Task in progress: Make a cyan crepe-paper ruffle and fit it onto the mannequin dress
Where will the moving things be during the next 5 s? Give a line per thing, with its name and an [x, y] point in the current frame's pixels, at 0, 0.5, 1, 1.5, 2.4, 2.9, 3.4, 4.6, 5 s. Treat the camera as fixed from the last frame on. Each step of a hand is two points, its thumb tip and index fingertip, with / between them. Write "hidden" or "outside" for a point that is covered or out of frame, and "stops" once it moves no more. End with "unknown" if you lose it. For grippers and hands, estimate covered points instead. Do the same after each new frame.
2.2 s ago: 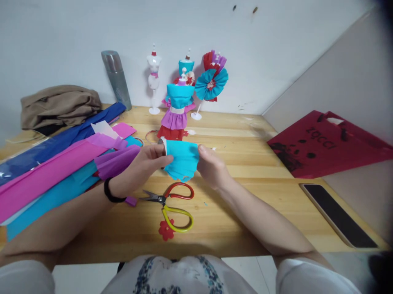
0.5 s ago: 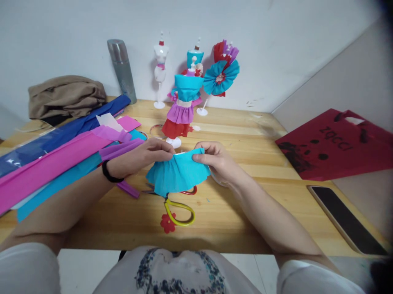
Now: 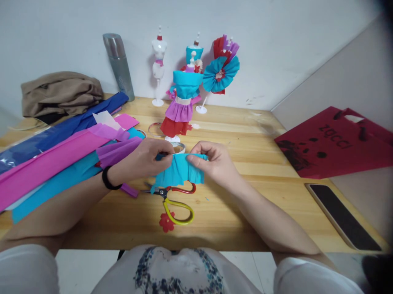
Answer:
cyan crepe-paper ruffle: [180, 171] [179, 172] [180, 174] [181, 175] [188, 164] [180, 169] [182, 168] [179, 169] [178, 150]
left hand: [169, 156]/[165, 164] [170, 156]/[165, 166] [173, 158]/[169, 169] [175, 162]/[175, 171] [176, 160]/[172, 167] [173, 158]/[173, 166] [173, 157]/[172, 166] [178, 154]/[175, 161] [169, 138]/[167, 144]
right hand: [185, 158]/[192, 161] [183, 162]/[186, 166] [183, 162]/[188, 162] [182, 162]/[194, 161] [186, 161]/[191, 162] [187, 159]/[192, 162] [190, 156]/[193, 157] [192, 159]/[187, 157] [203, 139]/[202, 163]

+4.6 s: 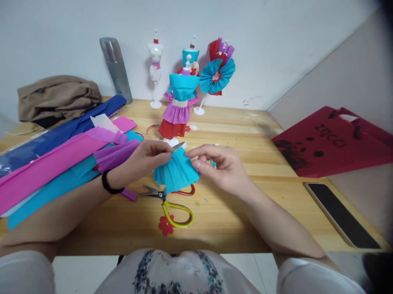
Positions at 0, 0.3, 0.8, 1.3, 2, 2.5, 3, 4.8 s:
cyan crepe-paper ruffle: [177, 171] [176, 152] [172, 161] [184, 171] [184, 144] [173, 150] [158, 129] hidden
red and yellow handled scissors: [169, 200] [169, 200] [169, 200] [163, 204] [159, 198] [161, 204] [192, 196] [194, 168]
narrow purple crepe-paper strip: [129, 194] [129, 194] [129, 194] [129, 194] [129, 194] [129, 194] [134, 215] [160, 176]
left hand: [176, 156]/[173, 164] [166, 141]/[164, 147] [166, 146]/[165, 151] [168, 163]/[175, 158] [153, 133]/[166, 144] [145, 137]/[160, 135] [125, 119]/[139, 117] unknown
right hand: [189, 161]/[184, 160] [200, 142]/[200, 165] [180, 194]/[180, 196] [177, 226]/[175, 214] [171, 217]/[165, 211] [181, 203]/[164, 201] [201, 209]/[179, 195] [192, 177]/[184, 171]

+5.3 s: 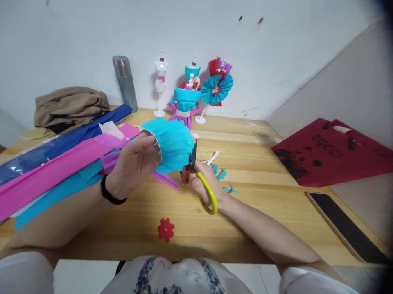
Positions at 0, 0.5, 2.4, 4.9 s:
right hand: [194, 182]/[186, 178] [190, 182]/[184, 177] [181, 176]/[185, 179] [186, 172]/[183, 180]

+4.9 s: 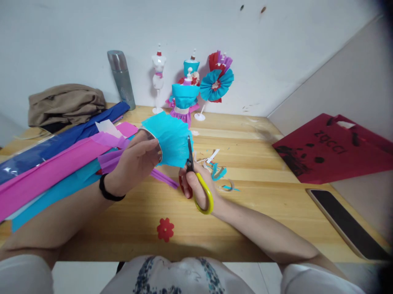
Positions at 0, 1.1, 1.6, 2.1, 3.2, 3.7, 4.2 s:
right hand: [185, 172]/[182, 179] [189, 171]/[183, 176] [189, 171]/[183, 176] [184, 179]/[189, 180] [189, 192]/[192, 188] [190, 193]/[200, 189] [189, 194]/[199, 188]

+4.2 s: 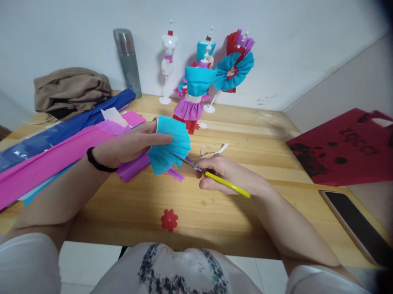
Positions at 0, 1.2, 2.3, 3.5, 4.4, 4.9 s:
cyan crepe-paper ruffle: [170, 145] [174, 142] [188, 158] [204, 184] [204, 174] [201, 159]
red and yellow handled scissors: [206, 173] [183, 206] stops
left hand: [175, 139]/[183, 144] [182, 148]/[189, 135] [199, 170]/[199, 160] [183, 124]/[192, 156] [181, 119]/[183, 136] [181, 128]/[186, 136]
right hand: [198, 188]/[207, 182] [188, 197]/[188, 196] [216, 152]/[209, 153] [257, 164]/[226, 170] [240, 157]/[229, 160] [238, 135]/[229, 149]

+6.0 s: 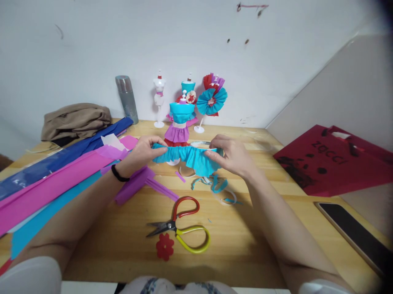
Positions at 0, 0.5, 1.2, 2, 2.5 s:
cyan crepe-paper ruffle: [189, 158] [187, 157] [171, 194] [166, 204] [166, 202]
left hand: [168, 151]/[167, 149] [168, 150]/[168, 151] [151, 167]/[151, 171] [149, 171]/[150, 176] [151, 173]/[150, 177]
right hand: [203, 151]/[210, 155] [201, 150]/[209, 153] [194, 197]/[193, 198] [170, 159]/[172, 157] [175, 168]/[176, 165]

